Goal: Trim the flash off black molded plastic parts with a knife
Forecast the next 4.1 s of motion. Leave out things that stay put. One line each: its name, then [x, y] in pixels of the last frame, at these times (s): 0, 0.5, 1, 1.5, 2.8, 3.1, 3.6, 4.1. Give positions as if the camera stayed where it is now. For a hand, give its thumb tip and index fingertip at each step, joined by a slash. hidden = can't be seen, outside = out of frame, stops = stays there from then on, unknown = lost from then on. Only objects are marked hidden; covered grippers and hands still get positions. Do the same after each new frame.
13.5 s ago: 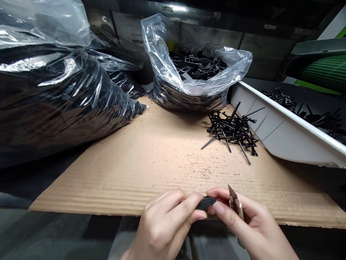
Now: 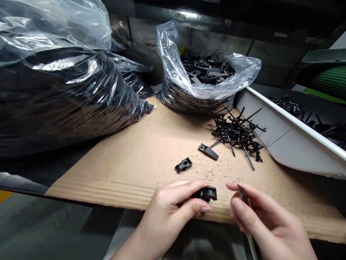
trimming knife: [246, 206] [248, 205] [233, 199] [219, 194] [220, 183] [238, 195] [235, 191] [228, 188]
black plastic hook part: [205, 194] [204, 192] [203, 185] [202, 183] [201, 192] [205, 191] stops
left hand: [208, 202]/[215, 194] [207, 204]/[214, 192] [205, 200]/[204, 175] [207, 195]/[209, 175] [210, 202]/[217, 190] [208, 200]/[211, 182] [210, 202]/[220, 195] [208, 198]/[212, 201]
right hand: [230, 202]/[226, 189] [226, 195]/[224, 202] unknown

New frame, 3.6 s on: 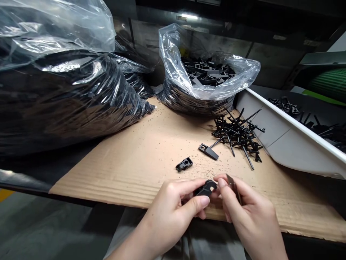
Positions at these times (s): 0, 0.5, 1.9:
trimming knife: [234, 189] [228, 186] [217, 189]
left hand: [210, 200]/[220, 193] [209, 196]/[212, 199] [208, 193]/[211, 201]
right hand: [219, 184]/[213, 188] [226, 191]/[213, 181] [218, 196]/[210, 195]

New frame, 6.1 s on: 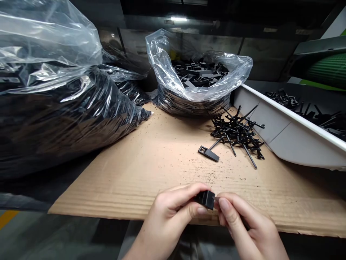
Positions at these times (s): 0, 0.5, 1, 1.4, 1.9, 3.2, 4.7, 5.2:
trimming knife: [220, 200] [233, 201] [225, 201] [218, 191] [216, 193] [218, 198] hidden [262, 179]
black plastic hook part: [205, 199] [211, 204] [200, 187] [201, 190] [201, 191] [205, 200] hidden hidden
left hand: [204, 204]/[216, 192] [213, 210]/[224, 201] [202, 189]/[201, 170] [203, 195]/[214, 197] [203, 197]/[214, 200] [195, 201]/[216, 198] unknown
right hand: [222, 202]/[220, 221] [221, 199]/[218, 201] [229, 214]/[225, 203] [223, 203]/[217, 196] [220, 207]/[217, 199] [220, 207]/[214, 219] unknown

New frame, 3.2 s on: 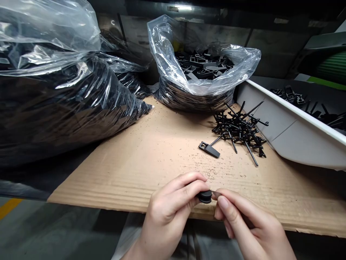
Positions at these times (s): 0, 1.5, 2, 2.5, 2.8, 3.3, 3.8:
trimming knife: [217, 194] hidden [263, 178] [213, 181] [207, 186] [207, 185] [212, 174]
flat black plastic lever: [209, 149] [209, 149] [208, 148] [192, 179] [194, 181] [195, 181] [196, 186]

